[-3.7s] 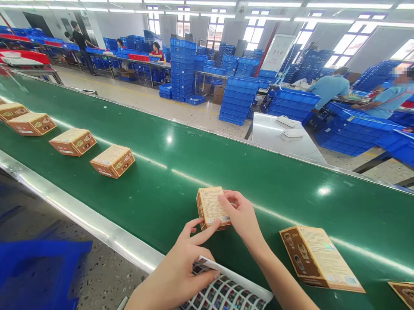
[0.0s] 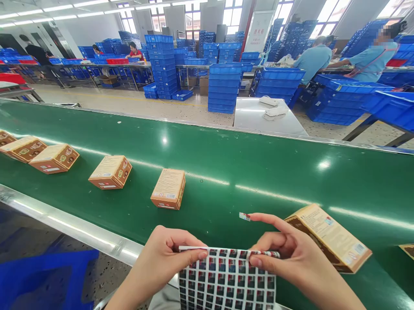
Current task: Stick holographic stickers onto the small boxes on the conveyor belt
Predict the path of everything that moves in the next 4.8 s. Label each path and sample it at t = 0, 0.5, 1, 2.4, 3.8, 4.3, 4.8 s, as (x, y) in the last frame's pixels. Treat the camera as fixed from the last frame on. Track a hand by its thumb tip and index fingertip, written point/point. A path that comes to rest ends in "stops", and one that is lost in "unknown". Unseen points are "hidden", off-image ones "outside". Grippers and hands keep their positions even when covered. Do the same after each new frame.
sheet of holographic stickers: (226, 281) (223, 271) (223, 271) (240, 279) (240, 266) (223, 259) (239, 271)
small holographic sticker: (244, 216) (240, 211) (242, 214) (262, 193) (310, 203) stops
left hand: (206, 251)/(209, 257) (202, 242)/(205, 248) (203, 241)/(204, 247) (244, 289)/(250, 288) (226, 232)/(215, 254) (208, 228)/(200, 249) (231, 254)/(232, 262)
right hand: (248, 253)/(244, 219) (249, 246)/(239, 215) (254, 244)/(238, 217) (269, 193)/(261, 194) (292, 238)/(278, 231) (257, 220)/(255, 226) (241, 188)/(239, 194)

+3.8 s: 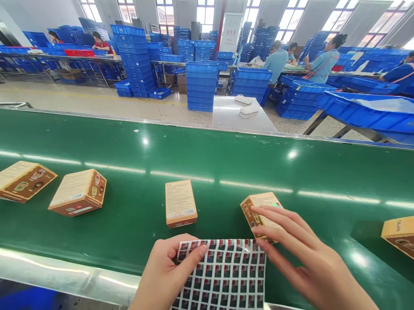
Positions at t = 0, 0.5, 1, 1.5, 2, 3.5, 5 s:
sheet of holographic stickers: (221, 276) (204, 272) (220, 280) (239, 281) (210, 273) (183, 281) (151, 280)
small holographic sticker: hidden hidden (216, 196) hidden hidden (288, 215) hidden
left hand: (206, 242)/(196, 268) (188, 241)/(180, 265) (213, 262)/(214, 271) (233, 268)/(236, 277) (193, 240)/(186, 264) (185, 255)/(186, 265) (145, 237)/(146, 249)
right hand: (266, 238)/(254, 233) (235, 224)/(233, 231) (219, 192)/(218, 197) (231, 193)/(238, 191) (246, 221)/(237, 216) (187, 194)/(193, 199) (207, 198)/(205, 185)

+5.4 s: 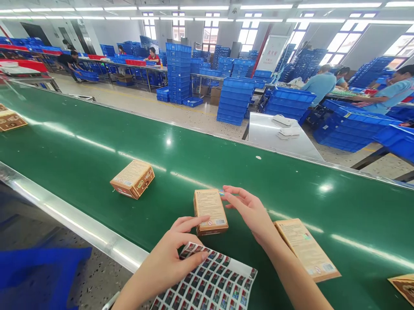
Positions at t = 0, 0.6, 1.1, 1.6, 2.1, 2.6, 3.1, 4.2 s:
sheet of holographic stickers: (210, 282) (231, 292) (258, 296) (226, 281) (186, 268) (203, 282) (221, 292) (254, 283)
small holographic sticker: (222, 192) (238, 204) (252, 214) stops
small holographic sticker: hidden hidden hidden hidden (232, 194) (205, 196) (213, 204) hidden
left hand: (207, 252)/(207, 264) (228, 270)/(232, 279) (241, 271)/(245, 282) (214, 237)/(208, 258) (177, 224)/(179, 229) (198, 252)/(200, 261) (216, 267)/(219, 273) (233, 245)/(216, 266)
right hand: (224, 193)/(222, 193) (235, 203)/(235, 211) (260, 202)/(259, 198) (280, 250)/(270, 248) (241, 203)/(234, 198) (206, 192)/(206, 198) (214, 199)/(216, 207) (265, 247)/(258, 245)

